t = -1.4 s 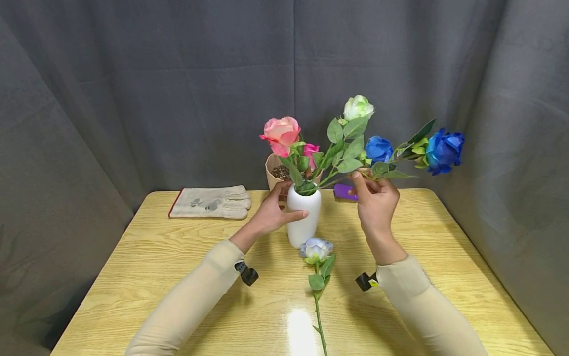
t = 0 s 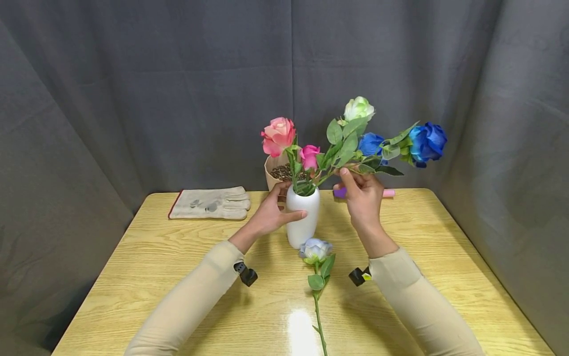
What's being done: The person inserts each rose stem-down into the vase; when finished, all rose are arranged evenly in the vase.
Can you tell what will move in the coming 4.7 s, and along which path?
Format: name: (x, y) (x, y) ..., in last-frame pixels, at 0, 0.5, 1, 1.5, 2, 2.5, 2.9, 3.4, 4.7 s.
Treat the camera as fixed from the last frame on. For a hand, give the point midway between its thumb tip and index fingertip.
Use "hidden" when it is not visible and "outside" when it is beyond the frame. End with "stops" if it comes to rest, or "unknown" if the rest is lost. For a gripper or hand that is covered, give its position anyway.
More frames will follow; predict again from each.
dark blue rose: (396, 151) (393, 151) (397, 146) (384, 149) (369, 147) (359, 152) stops
right hand: (339, 169) (336, 168) (341, 166) (333, 169) (324, 175) (320, 183) (316, 186) (317, 191) (325, 226)

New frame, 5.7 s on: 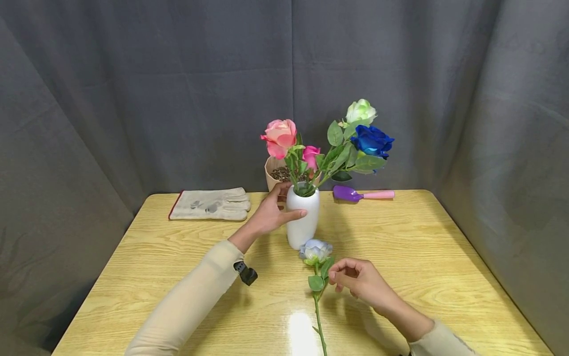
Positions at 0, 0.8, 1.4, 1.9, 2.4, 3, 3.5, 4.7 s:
pale bluish-white rose: (317, 290) (317, 290) (317, 290) (317, 290) (317, 290) (319, 290) (324, 290) (350, 250)
right hand: (328, 269) (324, 304) (322, 320) (319, 321) (320, 318) (322, 314) (328, 313) (344, 261)

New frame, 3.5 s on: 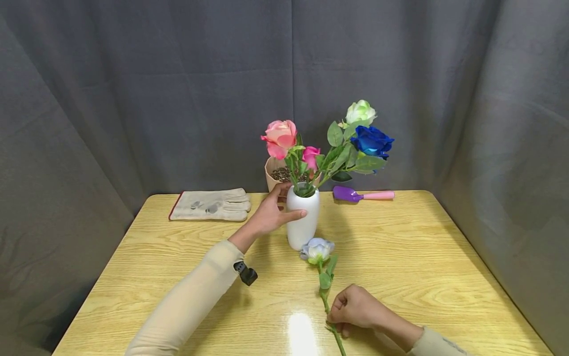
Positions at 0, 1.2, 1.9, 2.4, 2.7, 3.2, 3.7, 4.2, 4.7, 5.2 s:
pale bluish-white rose: (325, 291) (350, 250) (364, 222) (387, 200) (400, 189) (422, 181) (436, 174) (420, 174) (405, 177) (400, 168)
right hand: (329, 313) (344, 261) (352, 231) (364, 211) (371, 201) (388, 188) (391, 180) (370, 183) (354, 184) (347, 178)

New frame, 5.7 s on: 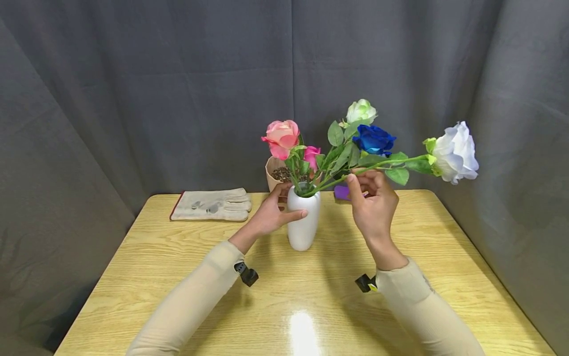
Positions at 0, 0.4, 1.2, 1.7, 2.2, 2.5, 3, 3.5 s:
pale bluish-white rose: (404, 161) (399, 161) (393, 158) (374, 161) (358, 159) (348, 156) (324, 169) (327, 167)
right hand: (349, 174) (345, 174) (336, 176) (322, 182) (313, 188) (312, 192) (316, 196) (328, 198)

